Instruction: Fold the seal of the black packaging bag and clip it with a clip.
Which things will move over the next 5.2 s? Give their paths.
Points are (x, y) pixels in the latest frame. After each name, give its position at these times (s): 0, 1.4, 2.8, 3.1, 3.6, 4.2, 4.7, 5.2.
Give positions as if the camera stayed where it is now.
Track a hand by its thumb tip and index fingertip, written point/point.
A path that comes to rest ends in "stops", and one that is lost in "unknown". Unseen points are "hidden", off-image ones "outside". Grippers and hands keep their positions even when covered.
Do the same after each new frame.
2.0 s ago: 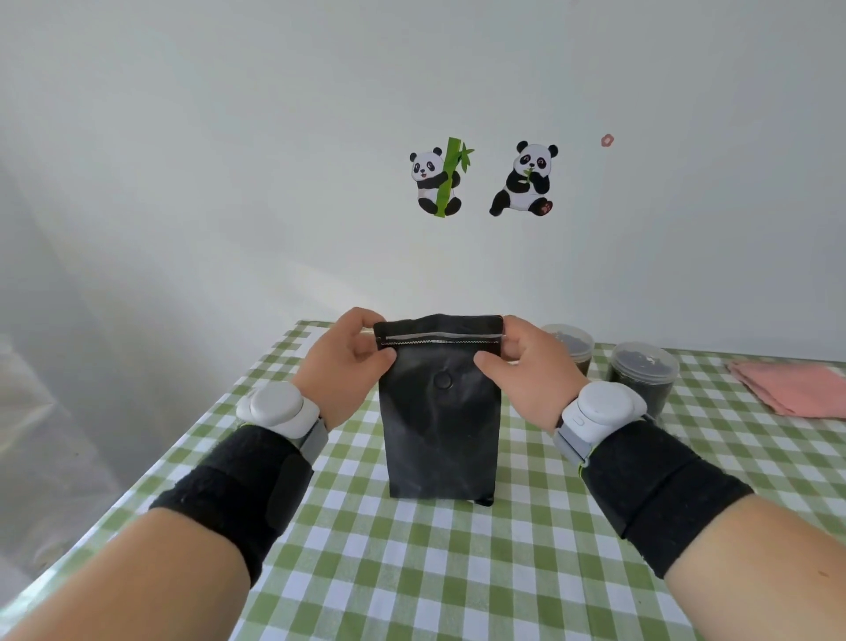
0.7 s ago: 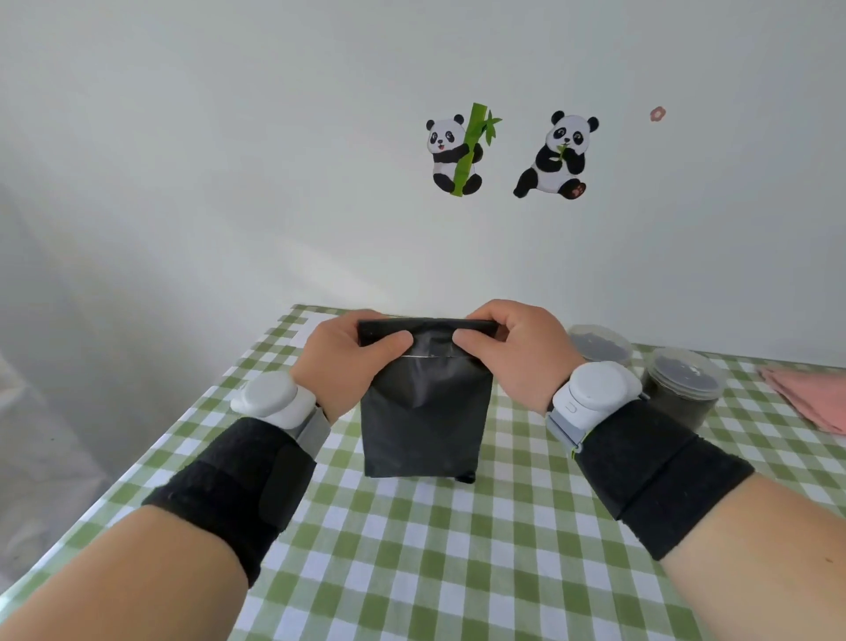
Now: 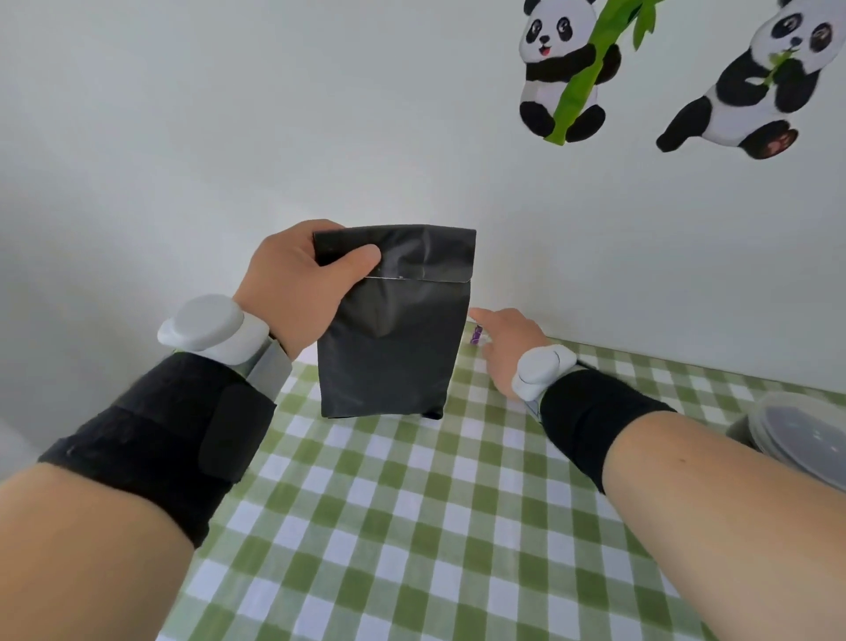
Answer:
black packaging bag: (393, 325) outside outside outside outside outside (588, 485) (570, 296)
purple binder clip: (476, 336) (742, 544) outside outside outside (692, 622) (653, 356) (600, 213)
left hand: (373, 244)/(366, 249) (622, 593)/(650, 521) outside outside outside outside/(593, 623) (564, 363)/(555, 361) (547, 220)/(540, 220)
right hand: (494, 353)/(470, 311) (840, 545)/(712, 488) outside outside outside/(735, 566) outside/(810, 609) (762, 390)/(758, 396) (664, 227)/(662, 232)

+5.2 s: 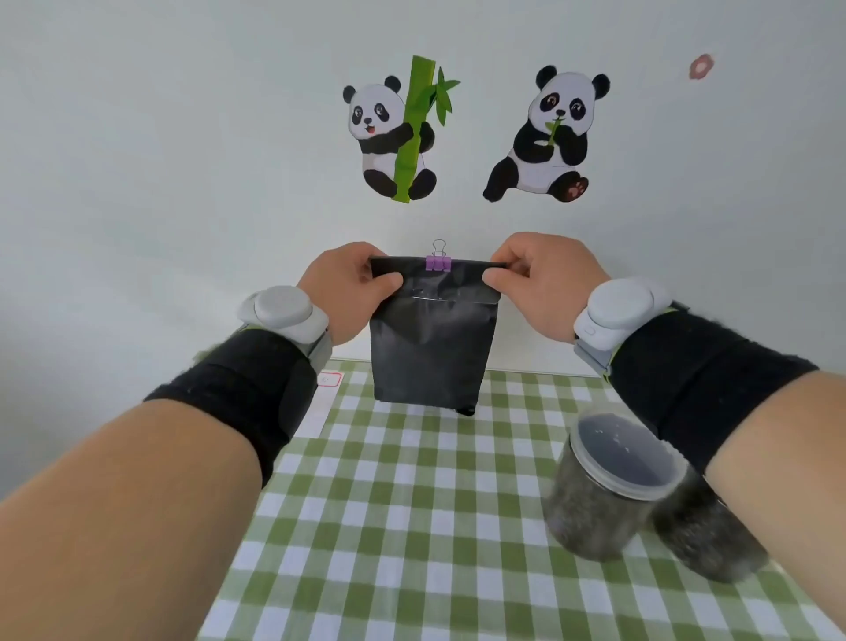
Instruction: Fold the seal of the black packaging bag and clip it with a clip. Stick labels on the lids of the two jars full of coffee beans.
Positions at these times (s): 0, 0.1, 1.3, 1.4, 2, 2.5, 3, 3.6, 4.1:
lidded jar of coffee beans: (611, 486) (611, 486) (601, 480) (605, 480) (529, 594) (527, 609) stops
lidded jar of coffee beans: (710, 529) (710, 529) (770, 537) (779, 535) outside outside stops
white label backing sheet: (317, 403) (317, 403) (317, 403) (317, 403) (317, 403) (317, 403) (317, 403) (195, 515) outside
red-bordered sticker label: hidden hidden (295, 407) (295, 407) (295, 407) (295, 407) (295, 407) (283, 484) outside
red-bordered sticker label: hidden hidden (252, 390) (252, 390) (252, 390) (252, 390) (252, 390) (220, 470) outside
left hand: (394, 272)/(391, 272) (396, 272)/(394, 265) (671, 522)/(571, 398) (672, 518)/(584, 405) outside/(495, 493) (257, 540)/(229, 485) (194, 432)/(191, 411) (181, 525)/(188, 531) outside
right hand: (489, 269)/(491, 272) (484, 269)/(486, 267) (745, 511)/(777, 423) (749, 519)/(784, 425) outside/(756, 511) (385, 540)/(403, 426) (293, 451)/(300, 461) (277, 546)/(296, 546) outside

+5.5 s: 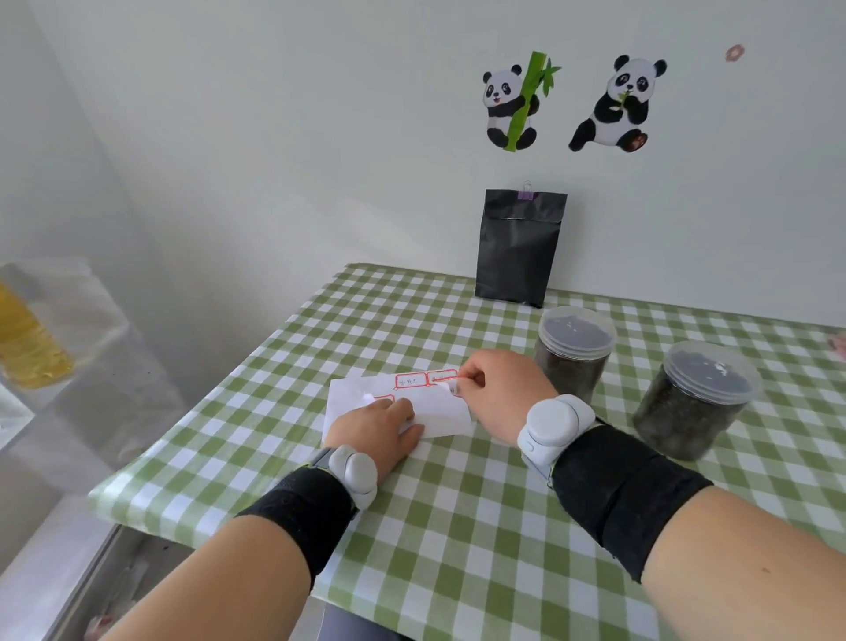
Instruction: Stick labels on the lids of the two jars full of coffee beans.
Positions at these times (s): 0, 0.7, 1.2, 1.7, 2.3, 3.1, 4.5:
red-bordered sticker label: (449, 385) (482, 324) (576, 282) (573, 305) (575, 313) stops
left hand: (419, 417)/(405, 413) (439, 338)/(439, 362) (566, 271)/(556, 288) (558, 297)/(538, 313) (574, 290)/(548, 307) (566, 300)/(551, 320) (565, 302)/(547, 308)
right hand: (461, 376)/(460, 384) (493, 318)/(491, 326) (587, 272)/(586, 281) (595, 294)/(596, 310) (588, 294)/(599, 315) (587, 306)/(594, 326) (588, 307)/(618, 321)

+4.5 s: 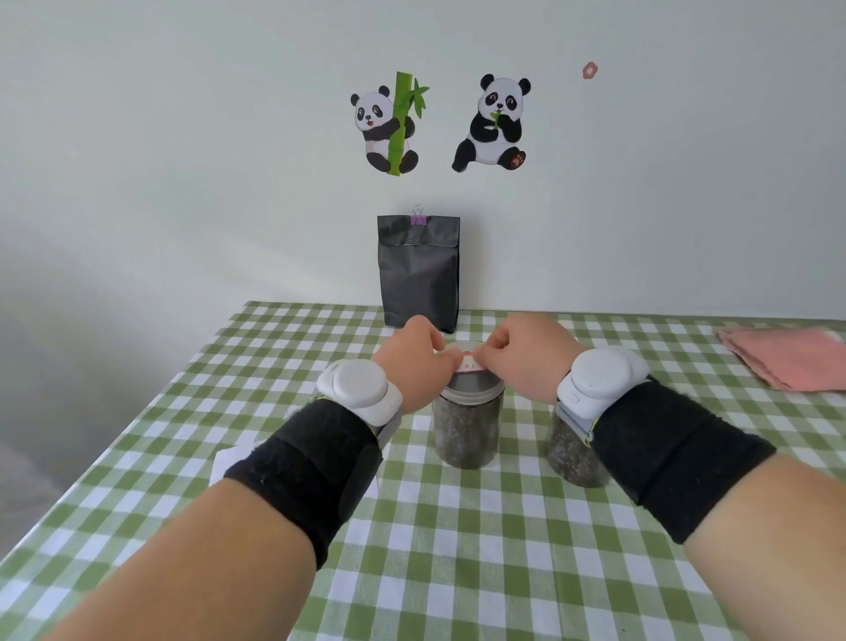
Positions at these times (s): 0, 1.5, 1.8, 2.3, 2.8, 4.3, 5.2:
red-bordered sticker label: hidden hidden (264, 473) (259, 473) (253, 474) (607, 383) (603, 389)
left hand: (458, 346)/(441, 355) (378, 335)/(382, 359) (249, 376)/(261, 377) (212, 447)/(222, 433) (227, 459)/(233, 445) (571, 377)/(561, 348) (584, 399)/(593, 387)
right hand: (482, 349)/(511, 366) (485, 305)/(487, 317) (345, 356)/(346, 365) (276, 459)/(288, 458) (272, 466)/(296, 471) (606, 372)/(608, 370) (599, 376)/(610, 369)

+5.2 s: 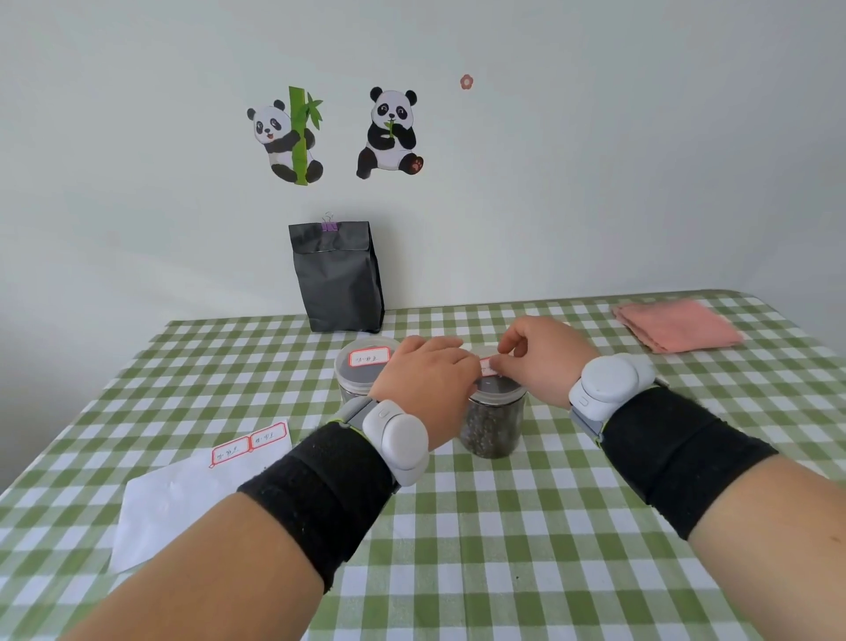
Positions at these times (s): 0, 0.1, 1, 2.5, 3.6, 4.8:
lidded jar of coffee beans: (362, 379) (362, 379) (362, 379) (412, 341) (424, 286) (424, 286)
lidded jar of coffee beans: (492, 407) (492, 407) (492, 407) (504, 350) (499, 288) (499, 288)
white label backing sheet: (196, 496) (196, 496) (196, 496) (196, 496) hidden (191, 421)
red-bordered sticker label: (369, 355) (369, 355) (369, 355) (409, 306) (422, 253) (422, 253)
red-bordered sticker label: (488, 366) (492, 366) (485, 366) (503, 315) (500, 259) (500, 259)
left hand: (472, 377)/(483, 366) (472, 384)/(486, 367) (465, 389)/(481, 367) (430, 357)/(395, 321) (434, 303)/(388, 275) (109, 422)/(115, 402)
right hand: (489, 355)/(499, 348) (503, 352)/(511, 345) (499, 351)/(520, 377) (484, 349)/(519, 315) (481, 292)/(528, 268) (218, 452)/(224, 437)

